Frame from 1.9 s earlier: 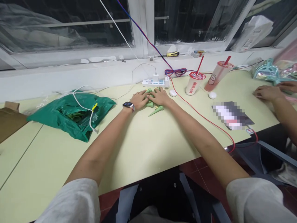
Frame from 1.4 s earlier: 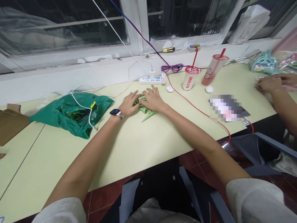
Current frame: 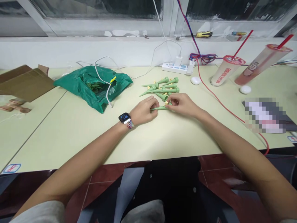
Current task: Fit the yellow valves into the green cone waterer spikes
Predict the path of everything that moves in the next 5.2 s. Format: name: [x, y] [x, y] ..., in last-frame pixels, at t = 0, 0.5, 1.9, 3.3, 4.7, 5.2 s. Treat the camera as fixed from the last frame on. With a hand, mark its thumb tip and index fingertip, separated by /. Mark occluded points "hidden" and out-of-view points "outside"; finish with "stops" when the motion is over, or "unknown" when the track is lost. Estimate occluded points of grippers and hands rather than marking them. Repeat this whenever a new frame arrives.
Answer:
green cone spike: [161, 108] [165, 111] [146, 91] [165, 121] stops
yellow valve body: [167, 103] [164, 106] [192, 84] [165, 106] [164, 104] [169, 104]
left hand: [156, 110]/[160, 108] [166, 111]/[166, 111] [154, 97]/[154, 96] [163, 108]/[162, 108] [166, 105]/[163, 111] [170, 103]/[162, 112]
right hand: [166, 106]/[168, 106] [163, 107]/[167, 107] [185, 86]/[188, 88] [166, 104]/[168, 107] [165, 103]/[168, 112] [168, 106]/[169, 109]

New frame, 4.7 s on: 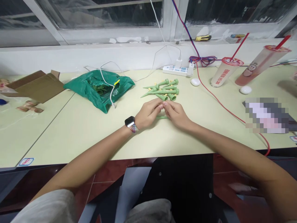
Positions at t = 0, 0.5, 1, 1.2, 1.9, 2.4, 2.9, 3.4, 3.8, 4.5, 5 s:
yellow valve body: [163, 103] [167, 104] [165, 103] [164, 103] [163, 103] [164, 102] [152, 106] [140, 109] [141, 110] hidden hidden
yellow T-shaped valve pin: hidden hidden hidden hidden [160, 103] [161, 102] [136, 106] [132, 110] stops
yellow valve body: hidden hidden hidden hidden hidden hidden hidden hidden hidden [170, 91] [166, 97]
left hand: [165, 105]/[162, 111] [168, 102]/[161, 112] [164, 102]/[160, 110] [163, 102]/[161, 110] [163, 102]/[160, 109] [162, 101]/[159, 109] [135, 105]/[137, 106] [131, 109]/[134, 107] [130, 107]/[134, 103] [170, 97]/[168, 93] [165, 94]/[164, 90]
right hand: [164, 102]/[167, 112] [166, 106]/[168, 109] [164, 106]/[167, 102] [166, 102]/[168, 106] [163, 103]/[165, 101] [164, 104]/[166, 103] [153, 107]/[153, 107] [141, 111]/[141, 110] [159, 100]/[160, 96] [169, 91]/[170, 85] [161, 99]/[166, 103]

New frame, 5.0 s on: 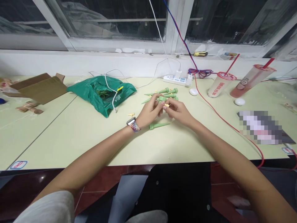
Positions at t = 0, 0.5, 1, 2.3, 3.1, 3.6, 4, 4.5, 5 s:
green cone spike: [161, 100] [159, 114] [164, 102] [160, 124] [165, 133] stops
yellow valve body: [167, 105] [166, 107] [167, 106] [163, 116] [166, 110] [164, 110] [162, 108] [162, 109] [162, 111]
left hand: [166, 102]/[165, 98] [168, 104]/[169, 101] [165, 101]/[165, 95] [163, 128]/[160, 122] [164, 122]/[162, 115] [163, 113]/[163, 113] [163, 109]/[160, 113] [161, 105]/[154, 116] [160, 110]/[158, 117]
right hand: [162, 107]/[167, 110] [163, 106]/[168, 113] [170, 100]/[174, 105] [164, 120]/[165, 123] [163, 112]/[168, 110] [164, 106]/[167, 115] [162, 106]/[166, 114] [162, 109]/[166, 116] [162, 110]/[164, 115]

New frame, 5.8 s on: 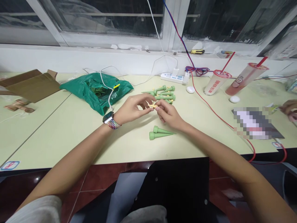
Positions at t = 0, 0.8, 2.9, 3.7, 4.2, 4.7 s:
green cone spike: hidden hidden [169, 102] [169, 102] [169, 101] [157, 106]
yellow valve body: [155, 107] [156, 107] [139, 113] stops
yellow T-shaped valve pin: [150, 105] [146, 102] [129, 113] stops
yellow valve with pin: hidden hidden hidden hidden [168, 96] [163, 102]
left hand: [156, 109]/[155, 103] [150, 103]/[149, 103] unknown

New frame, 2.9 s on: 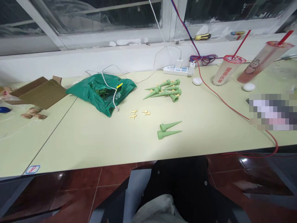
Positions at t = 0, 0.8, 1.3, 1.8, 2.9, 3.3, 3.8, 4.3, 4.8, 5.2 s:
green cone spike: [174, 97] [174, 97] [174, 95] [162, 101] [163, 103] [140, 92] [167, 112] [169, 121] [168, 123] [170, 125]
yellow valve with pin: hidden hidden [173, 90] [168, 97] [168, 102] [189, 84] [175, 95] stops

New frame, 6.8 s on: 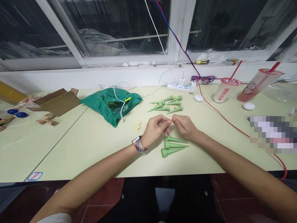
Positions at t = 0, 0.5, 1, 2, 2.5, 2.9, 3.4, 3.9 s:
yellow valve with pin: [171, 121] [170, 121] [172, 127] [170, 123] [168, 124] [169, 122] [168, 120] [167, 120]
left hand: [174, 121]/[170, 124] [170, 121]/[166, 129] [176, 130]/[169, 137] [170, 125]/[168, 127] [169, 120]/[168, 122] [169, 122]/[168, 123] [169, 122]/[166, 123] [166, 117]/[162, 126]
right hand: [172, 118]/[175, 126] [171, 118]/[176, 127] [175, 123]/[180, 131] [171, 121]/[175, 130] [171, 122]/[174, 130] [171, 121]/[174, 127] stops

